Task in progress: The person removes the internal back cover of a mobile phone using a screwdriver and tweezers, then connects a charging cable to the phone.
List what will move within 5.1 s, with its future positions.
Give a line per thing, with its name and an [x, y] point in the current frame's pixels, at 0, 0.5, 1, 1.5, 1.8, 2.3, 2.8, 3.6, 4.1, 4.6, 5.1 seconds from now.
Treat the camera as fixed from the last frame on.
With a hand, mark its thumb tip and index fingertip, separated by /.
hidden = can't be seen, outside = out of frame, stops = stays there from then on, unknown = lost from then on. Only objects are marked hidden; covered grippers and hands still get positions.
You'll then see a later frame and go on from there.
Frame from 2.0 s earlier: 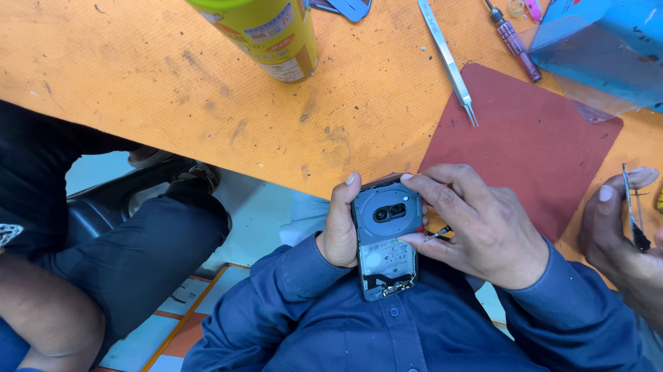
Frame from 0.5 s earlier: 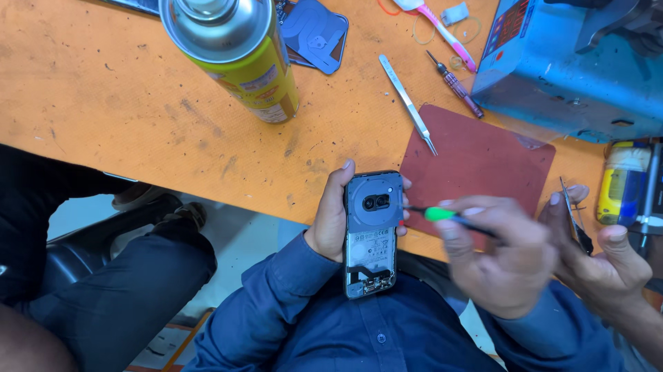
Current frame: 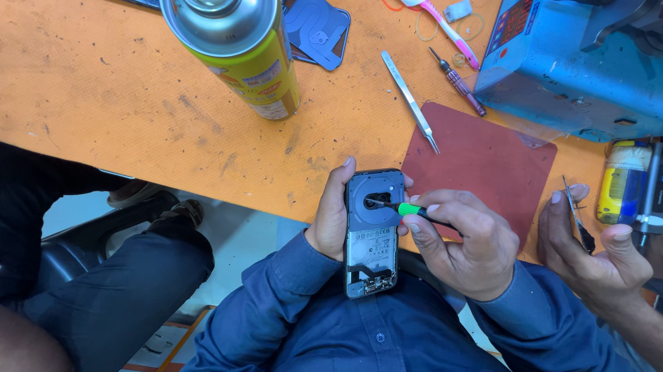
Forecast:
gray internal back cover: [375, 200] [374, 199] [377, 197] [376, 196] [378, 196] [377, 196] [374, 183] [376, 179] [375, 181] [379, 182] [382, 180]
green and black screwdriver: [413, 210] [407, 203] [403, 198] [404, 195] [441, 196] [442, 165] [395, 181] stops
left hand: [348, 156]/[408, 181] [348, 157]/[406, 180] [350, 158]/[406, 176] [349, 154]/[408, 178] [347, 154]/[407, 178] [342, 155]/[408, 177] [337, 149]/[400, 161] [336, 144]/[394, 151] [339, 146]/[386, 154] [331, 154]/[389, 153] [324, 156]/[384, 152]
right hand: [407, 217]/[442, 205] [409, 225]/[419, 202] [412, 233]/[398, 217] [404, 209]/[408, 195] [446, 208]/[462, 196] [441, 181]/[447, 171] [406, 204]/[397, 186] [407, 191]/[400, 177] [405, 199]/[399, 180] [408, 196]/[405, 180] [423, 205]/[430, 176]

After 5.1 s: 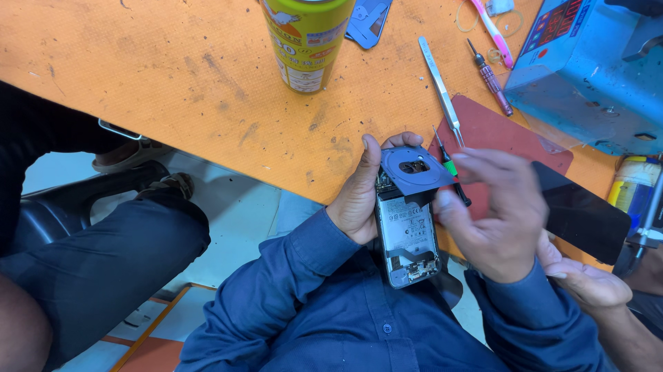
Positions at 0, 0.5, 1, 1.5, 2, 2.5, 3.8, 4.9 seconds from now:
opened mobile phone: [406, 219] [406, 217] [409, 216] [405, 212] [403, 206] [404, 207] [402, 204] [396, 197]
gray internal back cover: [414, 169] [410, 173] [413, 170] [412, 168] [407, 164] [408, 162] stops
metal tweezers: [441, 91] [441, 91] [441, 91] [456, 86] [537, 191] [499, 235] [440, 235] [406, 231]
left hand: [362, 137]/[418, 142] [360, 139]/[414, 143] [362, 146]/[420, 140] [354, 159]/[408, 131] [346, 158]/[399, 132] [346, 149]/[400, 136] [346, 138]/[400, 137] [354, 126]/[398, 135]
right hand: [451, 199]/[466, 170] [436, 193]/[437, 174] [449, 191]/[449, 173] [462, 124]/[474, 107] [506, 198]/[531, 176] [439, 228]/[456, 210] [407, 214]/[429, 214] [393, 220]/[382, 205]

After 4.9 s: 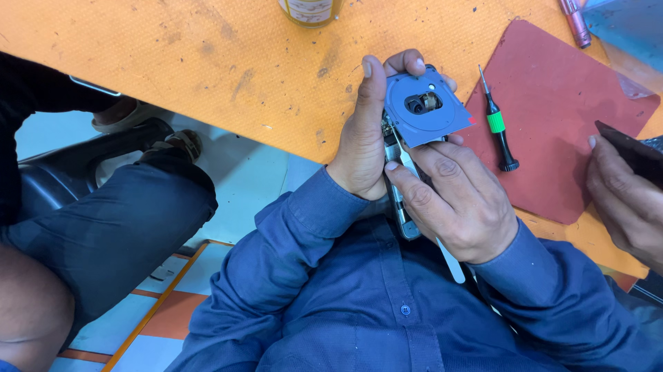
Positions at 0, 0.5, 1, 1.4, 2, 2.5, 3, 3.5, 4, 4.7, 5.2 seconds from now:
opened mobile phone: [412, 155] [409, 158] [415, 159] [409, 156] [421, 157] [420, 153] [395, 164] [418, 153] [424, 137] [404, 114] [409, 99]
gray internal back cover: [425, 105] [425, 105] [428, 105] [427, 105] [430, 102] [421, 103] [408, 119] [397, 114] [406, 112] [369, 115] [368, 109]
green and black screwdriver: [496, 123] [496, 123] [496, 123] [496, 123] [496, 123] [496, 123] [505, 103] [557, 33] stops
metal tweezers: [425, 196] [445, 210] [451, 196] [435, 205] [461, 222] [558, 250] [491, 122] [475, 137] [458, 152] [495, 73] [516, 162]
left hand: [360, 65]/[416, 78] [360, 63]/[415, 80] [362, 67]/[418, 79] [362, 70]/[418, 76] [366, 64]/[425, 79] [359, 55]/[423, 68] [373, 46]/[419, 87] [338, 89]/[386, 81] [370, 130]/[378, 80] [356, 164]/[339, 85] [362, 156]/[352, 60]
right hand: [409, 182]/[395, 164] [414, 176]/[413, 157] [420, 174]/[434, 159] [410, 171]/[424, 170] [429, 192]/[451, 176] [491, 204]/[485, 182] [481, 152]/[509, 106] [436, 184]/[483, 113] [423, 206]/[459, 117] [446, 152]/[452, 67] [468, 150]/[471, 135]

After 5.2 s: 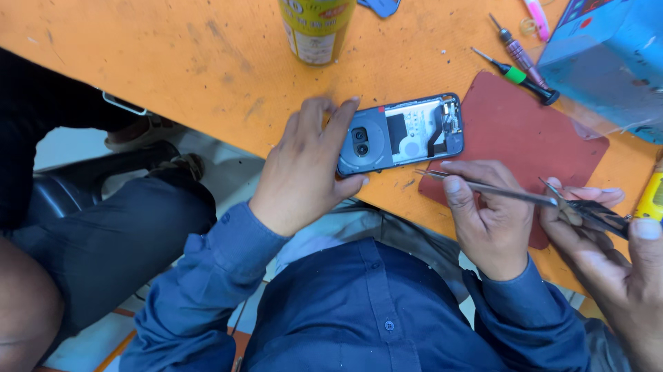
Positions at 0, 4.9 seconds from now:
metal tweezers: [487, 188] [380, 225]
right hand: [449, 179]/[451, 166] [371, 197]/[380, 209]

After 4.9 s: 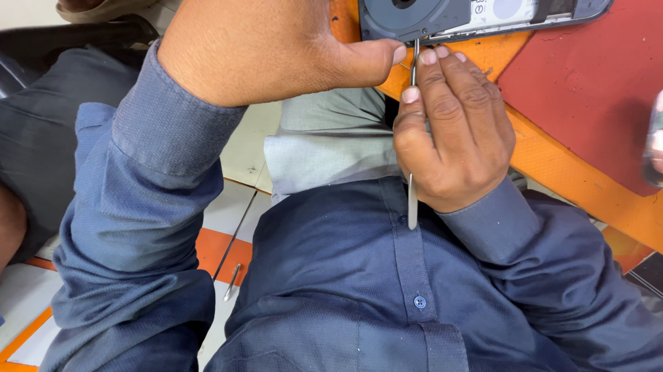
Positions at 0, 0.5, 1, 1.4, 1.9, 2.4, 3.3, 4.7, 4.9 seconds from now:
opened mobile phone: hidden hidden outside outside outside outside outside [450, 106] [446, 150]
metal tweezers: [413, 129] [409, 124] [536, 163] outside outside outside hidden outside outside
right hand: [409, 83]/[420, 102] [399, 77]/[412, 89] [498, 140]/[533, 120] [605, 63]/[581, 49] outside outside outside [462, 163]/[534, 59] [522, 128]/[545, 96]

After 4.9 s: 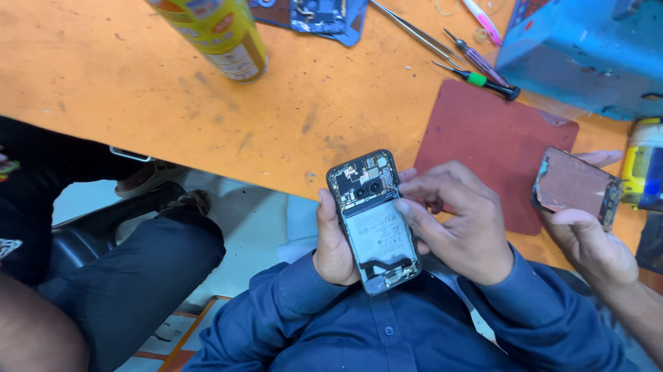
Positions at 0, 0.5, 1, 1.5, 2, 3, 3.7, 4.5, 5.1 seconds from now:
opened mobile phone: [374, 221] [384, 231] [389, 236] [396, 231] [385, 173] [392, 183] [401, 173] stops
copper-backed phone display panel: [576, 188] [576, 188] [576, 188] [576, 188] [576, 188] [499, 178] [500, 177] [505, 177] [497, 171]
left hand: [312, 192]/[402, 176] [334, 198]/[417, 202] [344, 200]/[417, 210] [349, 187]/[423, 201] [350, 148]/[403, 146] [379, 184]/[403, 157] [391, 193]/[395, 157] [387, 219]/[375, 174] [385, 218]/[374, 180]
right hand: [404, 203]/[407, 187] [411, 214]/[407, 203] [415, 220]/[423, 214] [439, 234]/[449, 229] [545, 189]/[566, 190] [494, 211]/[531, 184] [489, 206]/[528, 170] [488, 198]/[533, 160] [480, 195]/[527, 156]

